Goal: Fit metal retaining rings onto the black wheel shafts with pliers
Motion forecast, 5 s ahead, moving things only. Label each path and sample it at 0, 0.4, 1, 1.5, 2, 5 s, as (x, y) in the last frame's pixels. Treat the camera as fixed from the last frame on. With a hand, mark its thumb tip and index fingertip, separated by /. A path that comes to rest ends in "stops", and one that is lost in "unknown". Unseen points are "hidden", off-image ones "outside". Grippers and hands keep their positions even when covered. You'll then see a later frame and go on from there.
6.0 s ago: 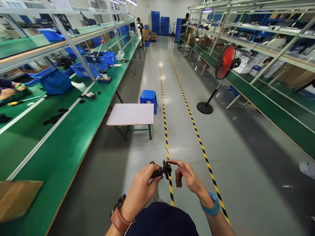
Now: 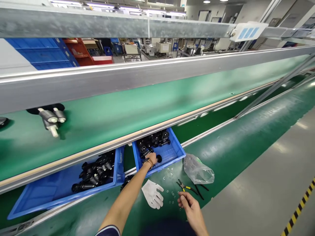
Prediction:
black wheel shaft: (157, 159) (156, 169) (157, 220) (165, 235) (160, 230) hidden
left hand: (160, 157)/(158, 154) (157, 165)/(155, 165) (154, 229)/(155, 219) outside/(164, 231) outside/(160, 227) unknown
right hand: (182, 194)/(178, 194) (165, 193)/(169, 174) (173, 212)/(165, 193) outside/(162, 216) (174, 214)/(164, 222) unknown

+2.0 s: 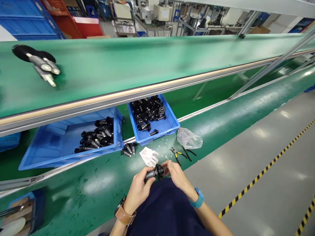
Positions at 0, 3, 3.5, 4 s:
black wheel shaft: (155, 172) hidden hidden (172, 156)

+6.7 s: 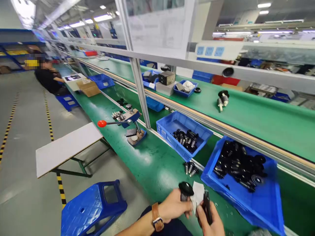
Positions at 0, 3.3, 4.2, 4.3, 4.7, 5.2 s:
black wheel shaft: (186, 192) (179, 169) (180, 174) (180, 174) (179, 173) (186, 189)
black-handled pliers: (207, 206) (202, 196) (201, 202) (201, 202) (199, 205) (208, 215)
left hand: (199, 204)/(189, 202) (194, 181)/(186, 181) (190, 185)/(184, 185) (190, 185)/(184, 185) (190, 186)/(184, 187) (190, 196)/(192, 192)
right hand: (198, 203)/(198, 201) (208, 202)/(201, 183) (214, 210)/(204, 185) (214, 209)/(204, 185) (211, 208)/(204, 194) (218, 218)/(214, 210)

